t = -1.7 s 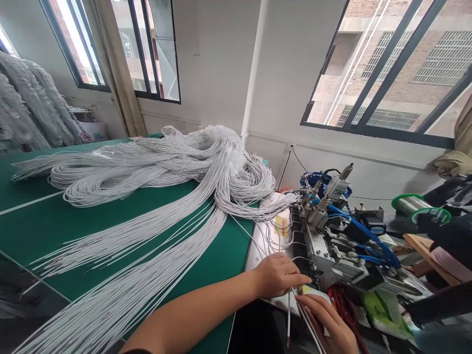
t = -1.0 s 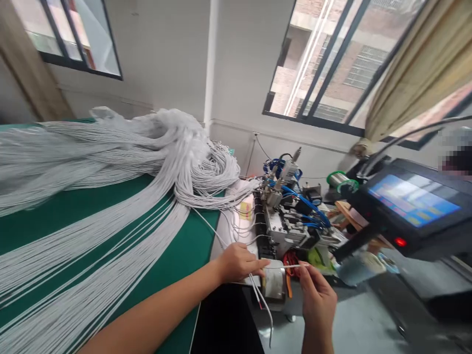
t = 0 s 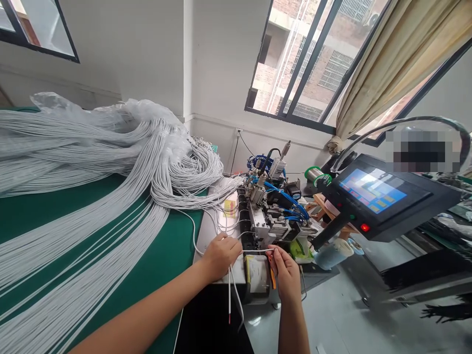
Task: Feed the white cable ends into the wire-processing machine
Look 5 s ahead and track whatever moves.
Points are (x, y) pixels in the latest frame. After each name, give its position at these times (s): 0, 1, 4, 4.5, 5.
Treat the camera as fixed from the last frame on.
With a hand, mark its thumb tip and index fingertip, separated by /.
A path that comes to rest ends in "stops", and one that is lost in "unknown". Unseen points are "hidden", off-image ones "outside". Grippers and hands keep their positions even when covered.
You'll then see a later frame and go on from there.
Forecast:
white cable: (229, 290) (230, 290) (232, 278) (233, 278) (255, 253)
white cable: (238, 300) (238, 293) (244, 285) (238, 273) (255, 283)
left hand: (240, 249)/(237, 254) (233, 250)/(242, 246) (240, 259)/(249, 253) (243, 261)/(249, 256) (245, 258)/(249, 249)
right hand: (275, 250)/(269, 246) (262, 244)/(265, 252) (287, 247)/(288, 241) (238, 286)/(228, 283) (266, 253)/(265, 250)

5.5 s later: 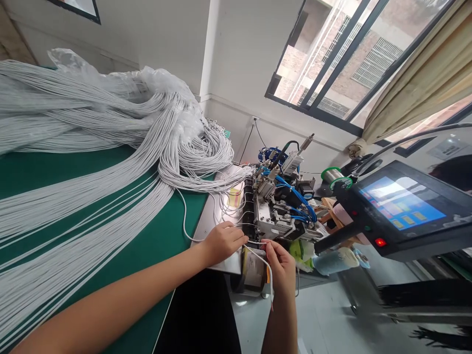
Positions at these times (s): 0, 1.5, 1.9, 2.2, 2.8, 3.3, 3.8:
white cable: (253, 243) (249, 224) hidden hidden hidden hidden hidden
white cable: (263, 261) (241, 271) (257, 259) (264, 258) (255, 248) (258, 242) (255, 240)
left hand: (244, 240)/(246, 239) (242, 244)/(250, 240) (248, 257)/(254, 247) (248, 260)/(255, 253) (242, 242)/(249, 240) (240, 242)/(255, 240) (238, 239)/(251, 235)
right hand: (268, 244)/(261, 241) (265, 261)/(264, 254) (267, 268)/(262, 261) (279, 262)/(274, 256) (270, 249)/(262, 245) (265, 244)/(263, 243) (263, 239)/(264, 248)

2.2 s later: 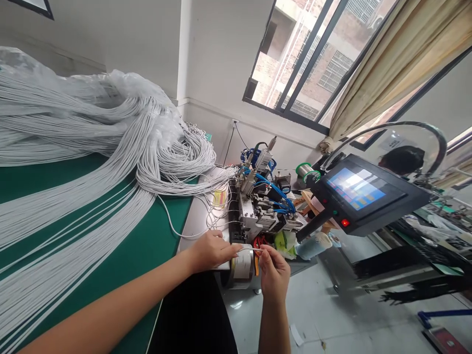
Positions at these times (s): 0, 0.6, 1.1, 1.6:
white cable: (250, 250) (242, 243) (244, 237) (242, 236)
left hand: (236, 254)/(242, 247) (229, 239)/(236, 236) (227, 239)/(241, 235) (226, 238)/(237, 232)
right hand: (263, 252)/(260, 247) (255, 241)/(249, 239) (251, 238)/(250, 238) (249, 234)/(251, 242)

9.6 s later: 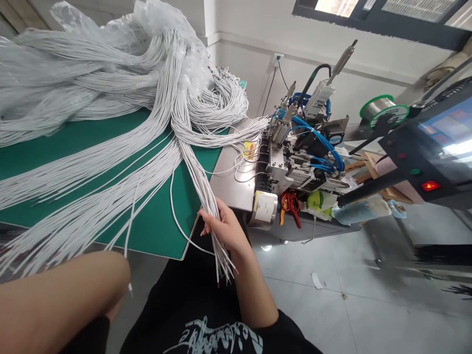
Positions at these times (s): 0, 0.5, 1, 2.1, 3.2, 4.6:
bundle of white cables: (205, 195) (210, 200) (221, 194) (225, 179) (230, 174) (231, 176)
right hand: (202, 214)/(202, 203) (201, 216)/(202, 203) (225, 213)/(220, 196) (249, 201)/(237, 194) (281, 189)/(276, 189) (286, 203)/(282, 212)

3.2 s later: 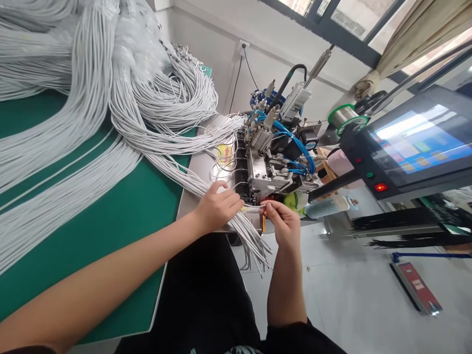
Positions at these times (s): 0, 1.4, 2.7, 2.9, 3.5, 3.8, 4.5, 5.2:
white cable: (251, 206) (248, 196) hidden hidden hidden hidden hidden hidden
left hand: (241, 202)/(241, 205) (231, 200)/(242, 197) (239, 199)/(244, 197) (236, 198)/(241, 196) (233, 199)/(238, 197) (230, 199)/(237, 198) (235, 202)/(246, 200) (240, 203)/(247, 202)
right hand: (268, 205)/(262, 204) (272, 216)/(268, 225) (262, 200)/(260, 200) (260, 198)/(260, 202) (259, 197)/(261, 206) (258, 196)/(259, 205) (271, 220)/(270, 225) (267, 197)/(265, 201)

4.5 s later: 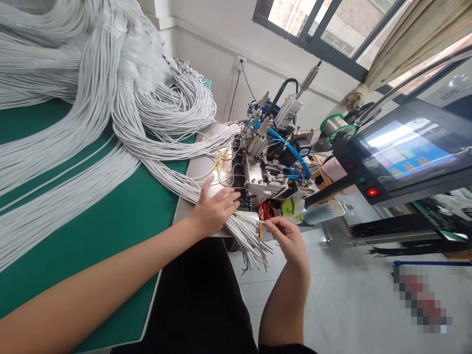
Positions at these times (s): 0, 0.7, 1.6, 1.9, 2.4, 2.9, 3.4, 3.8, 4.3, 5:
white cable: hidden hidden hidden (246, 228) (247, 216) (249, 208) (246, 202) stops
right hand: (266, 223)/(265, 229) (262, 201)/(260, 205) (260, 207)/(260, 216) (259, 237)/(258, 243) (266, 225)/(263, 224) (264, 203)/(263, 207) (256, 201)/(257, 208) (255, 201)/(257, 209) (255, 201)/(256, 210) (259, 209)/(259, 218)

